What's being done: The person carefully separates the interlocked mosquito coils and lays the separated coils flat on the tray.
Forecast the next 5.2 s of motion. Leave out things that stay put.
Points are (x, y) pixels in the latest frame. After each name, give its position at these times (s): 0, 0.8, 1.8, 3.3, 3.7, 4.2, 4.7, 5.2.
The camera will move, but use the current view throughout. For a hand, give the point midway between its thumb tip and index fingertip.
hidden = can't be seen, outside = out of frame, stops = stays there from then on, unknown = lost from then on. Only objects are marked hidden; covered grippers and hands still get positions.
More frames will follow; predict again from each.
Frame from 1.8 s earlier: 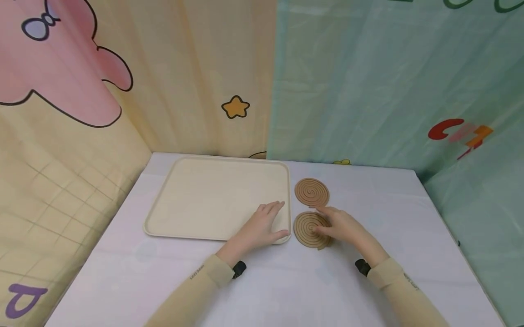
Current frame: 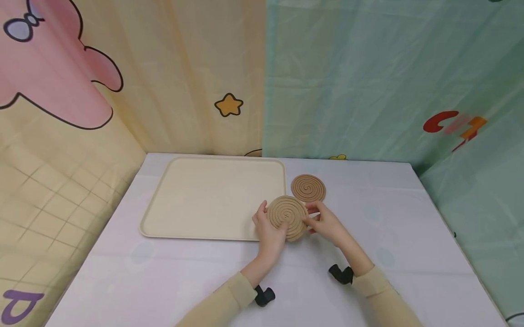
tan spiral mosquito coil: (287, 216) (264, 205) (266, 213) (266, 225) (259, 217) (259, 222) (258, 229) (256, 222)
tan spiral mosquito coil: (287, 216) (264, 205) (266, 213) (266, 225) (259, 217) (259, 222) (258, 229) (256, 222)
left hand: (275, 212) (257, 201) (264, 207) (266, 215) (255, 212) (257, 214) (258, 219) (252, 220)
right hand: (303, 214) (281, 212) (280, 203) (271, 214) (270, 212) (271, 219) (271, 224) (269, 223)

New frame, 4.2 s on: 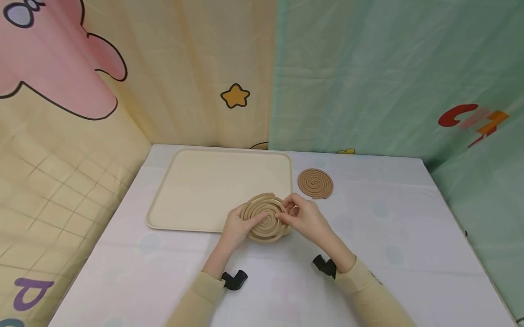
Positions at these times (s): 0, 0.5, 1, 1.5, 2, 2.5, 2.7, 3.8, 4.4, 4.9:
tan spiral mosquito coil: (265, 218) (265, 225) (262, 218) (269, 229) (270, 226) (271, 229) (268, 233) (266, 218) (265, 223) (261, 212)
tan spiral mosquito coil: (265, 218) (265, 225) (262, 218) (269, 229) (270, 226) (271, 229) (268, 233) (268, 218) (269, 223) (264, 212)
left hand: (263, 210) (264, 215) (258, 216) (267, 227) (268, 222) (254, 209) (261, 214) (254, 210) (255, 204) (252, 202)
right hand: (278, 215) (277, 221) (275, 219) (282, 224) (274, 221) (275, 225) (270, 228) (278, 212) (272, 210) (271, 207)

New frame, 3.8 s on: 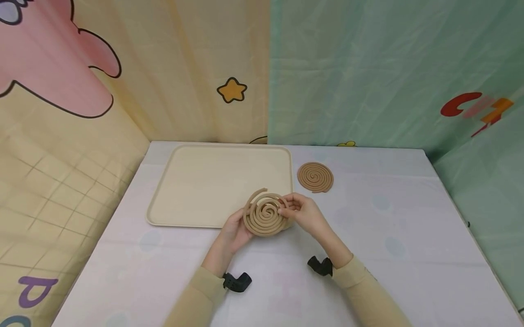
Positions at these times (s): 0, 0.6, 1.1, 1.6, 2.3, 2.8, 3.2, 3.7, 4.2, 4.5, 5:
tan spiral mosquito coil: (265, 213) (265, 219) (260, 208) (260, 209) (262, 209) (259, 209) (255, 206) (254, 204) (247, 205) (241, 201) (246, 204)
tan spiral mosquito coil: (268, 213) (268, 219) (263, 208) (264, 209) (266, 209) (265, 209) (266, 206) (271, 204) (271, 204) (271, 200) (276, 199)
left hand: (253, 206) (254, 200) (251, 198) (257, 206) (255, 211) (253, 201) (244, 197) (237, 194) (245, 201) (240, 199) (238, 201)
right hand: (277, 207) (271, 206) (270, 203) (264, 205) (266, 206) (266, 206) (268, 204) (271, 200) (270, 200) (276, 192) (277, 194)

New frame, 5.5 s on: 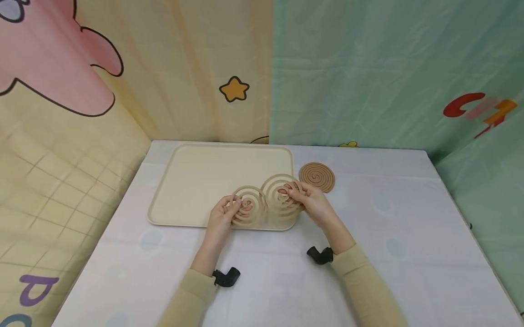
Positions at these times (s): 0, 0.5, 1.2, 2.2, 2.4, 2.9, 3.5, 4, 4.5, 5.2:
tan spiral mosquito coil: (248, 205) (240, 203) (220, 203) stops
tan spiral mosquito coil: (282, 194) (278, 197) (272, 201) (270, 202) (268, 201) (265, 204) (266, 207) (266, 206) (269, 204) (271, 205)
left hand: (239, 200) (229, 199) (209, 197) (215, 198) (239, 202) (246, 205) (239, 202) (220, 212) (221, 209) (282, 181)
right hand: (286, 191) (283, 193) (275, 195) (274, 194) (272, 193) (277, 193) (278, 196) (266, 215) (271, 209) (326, 169)

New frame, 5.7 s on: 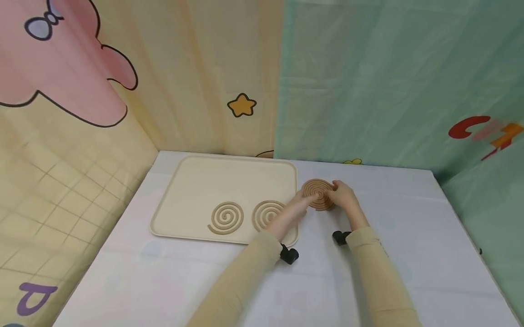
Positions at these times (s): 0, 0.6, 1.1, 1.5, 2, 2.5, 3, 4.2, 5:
brown interlocked mosquito coil pair: (318, 193) (312, 189) (286, 192) (277, 189) (272, 193) (274, 205) (268, 205) (270, 214) (274, 227)
left hand: (310, 191) (300, 183) (275, 178) (266, 180) (263, 183) (272, 194) (267, 195) (274, 219) (261, 211)
right hand: (330, 186) (328, 189) (303, 199) (286, 206) (281, 206) (293, 199) (286, 208) (286, 217) (285, 222)

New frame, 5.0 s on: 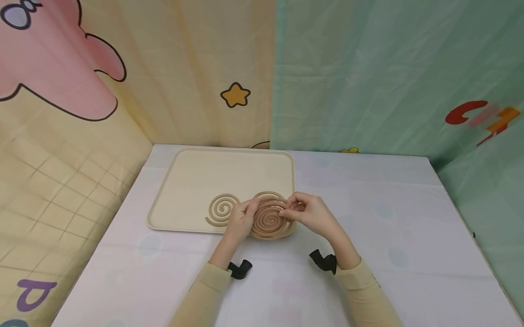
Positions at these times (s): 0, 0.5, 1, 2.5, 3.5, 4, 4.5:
brown interlocked mosquito coil pair: (271, 219) (270, 219) (270, 207) (272, 218) (267, 205) (269, 207) (269, 203)
right hand: (282, 214) (281, 213) (284, 204) (279, 210) (282, 203) stops

